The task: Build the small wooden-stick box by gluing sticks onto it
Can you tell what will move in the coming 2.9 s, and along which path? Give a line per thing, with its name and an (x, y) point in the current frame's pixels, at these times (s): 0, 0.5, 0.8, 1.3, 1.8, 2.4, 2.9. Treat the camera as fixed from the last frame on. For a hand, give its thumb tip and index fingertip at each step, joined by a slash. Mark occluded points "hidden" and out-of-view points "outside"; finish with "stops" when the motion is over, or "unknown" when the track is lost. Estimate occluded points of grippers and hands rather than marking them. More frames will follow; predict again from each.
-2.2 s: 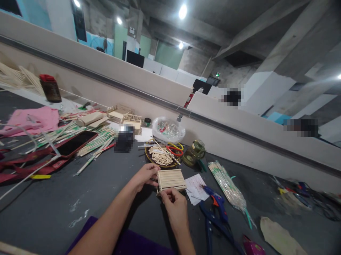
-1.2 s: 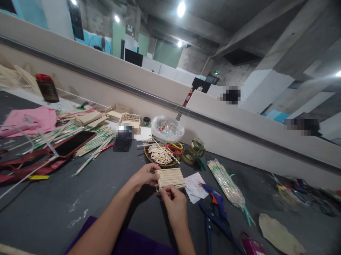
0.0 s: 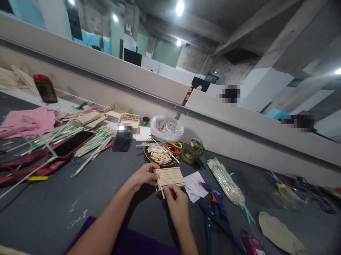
right hand: (166, 188)/(163, 194) (163, 192)/(162, 201) (163, 192)/(162, 201) (163, 192)/(162, 202) (162, 192)/(163, 201) (174, 187)/(172, 194) (183, 189)/(185, 182)

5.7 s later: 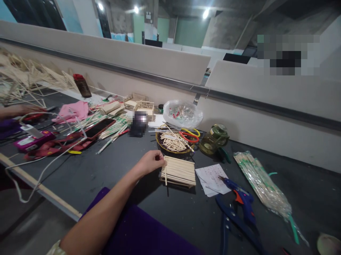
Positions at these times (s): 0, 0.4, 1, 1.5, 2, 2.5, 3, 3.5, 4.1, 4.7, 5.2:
thin wooden stick: (165, 175) (166, 175) (165, 174) (164, 173) (162, 171) (162, 170) (162, 170) (163, 168) stops
left hand: (166, 163)/(163, 163) (165, 163)/(162, 163) (165, 163)/(162, 164) (166, 163)/(163, 164) (165, 163)/(163, 164) (166, 162)/(163, 163) (166, 162)/(163, 164) (168, 160)/(163, 165) (169, 163)/(166, 168) stops

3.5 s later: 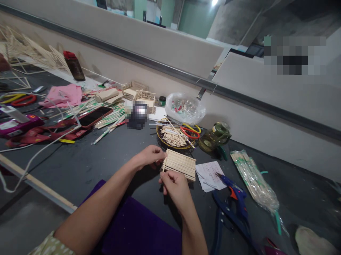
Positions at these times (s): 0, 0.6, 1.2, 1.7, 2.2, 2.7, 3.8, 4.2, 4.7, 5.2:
left hand: (170, 155)/(163, 160) (171, 159)/(167, 163) stops

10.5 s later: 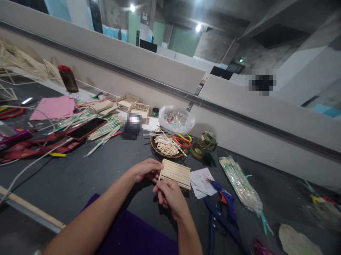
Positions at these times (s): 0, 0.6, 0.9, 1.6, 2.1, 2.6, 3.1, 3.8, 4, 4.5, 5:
small wooden-stick box: (176, 174) (175, 175) (176, 174) (176, 175) (175, 175) (175, 174) (175, 174) (176, 174) (178, 171) (173, 166) (174, 175)
thin wooden stick: (161, 171) (161, 172) (160, 172) (160, 172) (160, 172) (160, 172) (160, 172) (161, 173) (165, 173) (194, 169) (199, 172)
left hand: (166, 167)/(165, 172) (166, 166)/(164, 172) (166, 166)/(163, 172) (167, 165)/(163, 173) (166, 164)/(164, 173) (166, 164)/(165, 173) (167, 164)/(164, 172) (168, 165)/(167, 172) (169, 161)/(167, 171) (168, 161)/(162, 166) (164, 160)/(157, 165)
right hand: (156, 180)/(154, 192) (158, 181)/(153, 192) (156, 180)/(152, 192) (156, 181)/(152, 194) (156, 181)/(151, 192) (156, 181)/(151, 192) (156, 181)/(150, 191) (157, 184)/(152, 195) (161, 186)/(157, 197) (185, 179)/(183, 189) (191, 185)/(186, 188)

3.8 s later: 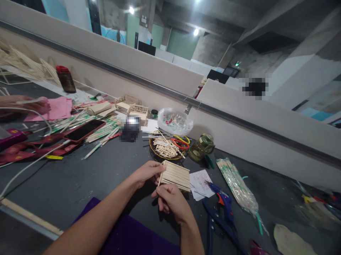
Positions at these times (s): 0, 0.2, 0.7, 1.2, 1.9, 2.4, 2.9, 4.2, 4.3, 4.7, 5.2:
small wooden-stick box: (176, 176) (178, 174) (173, 169) (173, 177) (170, 181) (177, 178) stops
thin wooden stick: (161, 176) (165, 176) (194, 171) (198, 175) (180, 177) (184, 185) (183, 187) (176, 194) stops
left hand: (168, 167)/(166, 175) (169, 164)/(167, 173) (168, 164)/(162, 169) (163, 162)/(156, 168) (168, 177)/(168, 172) (172, 181)/(171, 173) (173, 188)/(170, 175) (175, 193)/(175, 178) (174, 193)/(175, 178) (174, 187)/(173, 177) (173, 187)/(173, 177)
right hand: (157, 187)/(152, 198) (162, 189)/(157, 200) (185, 182)/(182, 192) (191, 187)/(186, 191) (185, 188)/(181, 184) (198, 191)/(193, 194) (196, 190)/(192, 194) (188, 195)/(188, 196) (186, 197)/(186, 197) stops

